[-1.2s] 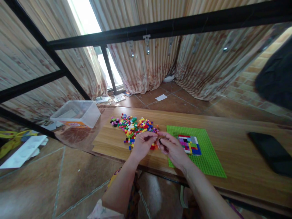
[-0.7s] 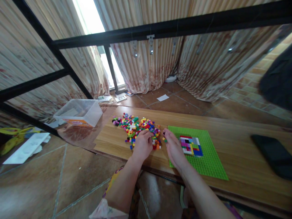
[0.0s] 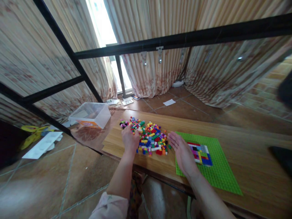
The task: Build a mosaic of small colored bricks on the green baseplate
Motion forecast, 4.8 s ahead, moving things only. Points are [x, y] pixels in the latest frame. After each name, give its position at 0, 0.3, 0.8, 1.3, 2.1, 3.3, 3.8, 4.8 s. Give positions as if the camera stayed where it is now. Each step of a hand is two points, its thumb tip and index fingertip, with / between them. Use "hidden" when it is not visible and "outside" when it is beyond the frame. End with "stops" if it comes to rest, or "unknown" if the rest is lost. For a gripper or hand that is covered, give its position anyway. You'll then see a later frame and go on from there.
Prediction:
white brick: hidden hidden hidden hidden [162, 131] [165, 139] stops
left hand: [136, 130]/[133, 125] [142, 132]/[139, 128] [140, 133]/[140, 129] [140, 132]/[140, 126] [163, 138]/[164, 135] [169, 141]/[167, 139] [168, 140]/[166, 138] [167, 140]/[166, 136]
right hand: [179, 136]/[172, 133] [176, 137]/[169, 135] [176, 138]/[169, 136] [175, 138]/[168, 136] [174, 138]/[169, 137] [172, 140]/[171, 144] [175, 140]/[172, 142] [171, 143]/[169, 143]

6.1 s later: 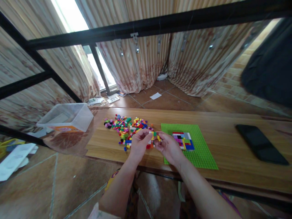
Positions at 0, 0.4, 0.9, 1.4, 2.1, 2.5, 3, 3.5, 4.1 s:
narrow yellow brick: hidden [154, 137] [154, 135] [156, 139] [157, 132] [154, 130] hidden hidden hidden
left hand: [153, 134]/[152, 133] [156, 136]/[155, 135] [153, 135]/[153, 132] [155, 137]/[154, 135] [143, 134]/[144, 133] [124, 132]/[127, 128] [123, 138]/[123, 134] [128, 135]/[127, 135] [140, 136]/[141, 132]
right hand: [158, 134]/[156, 136] [156, 134]/[156, 138] [161, 134]/[159, 135] [155, 135]/[156, 139] [160, 130]/[158, 128] [159, 129]/[155, 127] [156, 132]/[152, 128] [155, 133]/[151, 128] [149, 138]/[150, 131]

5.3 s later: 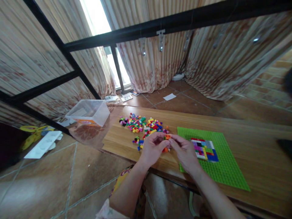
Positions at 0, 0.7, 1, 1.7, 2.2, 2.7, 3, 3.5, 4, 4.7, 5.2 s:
left hand: [170, 142]/[168, 137] [169, 144]/[171, 138] [168, 143]/[168, 135] [151, 135]/[153, 127] [165, 139]/[167, 140] [155, 133]/[157, 133] [153, 133]/[157, 133] [145, 130]/[148, 129] [131, 143]/[131, 138] [137, 143]/[141, 134] [141, 120]/[142, 118]
right hand: [168, 140]/[165, 137] [169, 139]/[166, 138] [174, 137]/[168, 136] [170, 140]/[167, 135] [168, 140]/[166, 138] [168, 142]/[165, 137] [166, 145]/[163, 141] [170, 142]/[168, 140] [170, 144]/[165, 138] [164, 146]/[161, 142] [168, 143]/[164, 141]

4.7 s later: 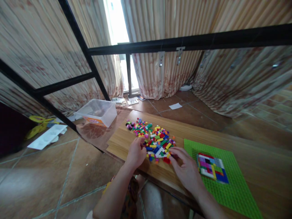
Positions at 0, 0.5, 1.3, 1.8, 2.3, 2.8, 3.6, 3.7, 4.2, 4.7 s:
long light blue brick: hidden hidden [179, 142] [188, 144] [187, 146] [191, 146] [189, 147] [187, 148] [197, 154] [194, 153]
dark green brick: hidden hidden [173, 140] [183, 142] [183, 142] [178, 142] [165, 138] [161, 138] [171, 138] [181, 144]
left hand: [142, 149]/[146, 140] [148, 126]/[149, 124] [171, 142]/[172, 139] [186, 146]/[184, 146] [186, 145]/[187, 147] [180, 138]/[179, 144] [174, 143]/[171, 145] [168, 141]/[165, 144] [178, 143]/[176, 143] [184, 147]/[186, 146]
right hand: [171, 156]/[168, 152] [176, 154]/[171, 151] [182, 149]/[180, 140] [184, 149]/[185, 140] [185, 148]/[184, 142] [189, 146]/[189, 142] [189, 147]/[188, 143] [186, 147]/[186, 144] [197, 146]/[192, 145] [184, 147]/[182, 148]

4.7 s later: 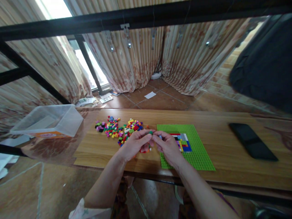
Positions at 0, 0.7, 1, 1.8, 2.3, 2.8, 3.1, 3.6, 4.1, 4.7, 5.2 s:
long light blue brick: [161, 138] [157, 142] [153, 141] [152, 143] [153, 146] stops
dark green brick: [151, 133] [126, 128] [134, 133] hidden hidden hidden hidden hidden hidden hidden hidden
wide yellow brick: hidden hidden hidden hidden [136, 121] [155, 132] [154, 134] [156, 133] [155, 134] [154, 137] [154, 137]
left hand: [153, 136]/[156, 133] [129, 130]/[130, 128] [137, 136]/[139, 132] [128, 123]/[129, 120] [134, 122]/[135, 119] [154, 130]/[154, 131] [155, 130]/[154, 137] [147, 125]/[148, 131] [140, 138]/[141, 136] [120, 130]/[123, 127] [120, 132]/[124, 124]
right hand: [153, 136]/[153, 137] [151, 140]/[149, 140] [150, 141]/[145, 134] [151, 144]/[146, 131] [148, 138]/[148, 129] [156, 130]/[156, 128] [155, 131]/[155, 131] [155, 132]/[154, 129] [154, 133]/[154, 131] [153, 135]/[153, 132] [152, 137]/[152, 132]

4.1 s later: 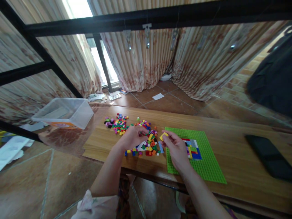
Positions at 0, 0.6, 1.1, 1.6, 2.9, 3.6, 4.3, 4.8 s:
wide yellow brick: [163, 136] [163, 139] [162, 139] [163, 139] [168, 148] stops
small green brick: hidden hidden hidden hidden [161, 137] [150, 133] hidden hidden
left hand: [148, 138]/[149, 136] [128, 128]/[131, 125] [127, 129]/[132, 123] [128, 129]/[132, 125] [163, 141]/[164, 139] [152, 136]/[156, 136] [142, 132]/[145, 134] [140, 118]/[138, 117]
right hand: [163, 135]/[162, 132] [162, 137]/[161, 134] [161, 139]/[161, 134] [161, 139]/[161, 134] [163, 136]/[163, 143] [157, 141]/[156, 143] stops

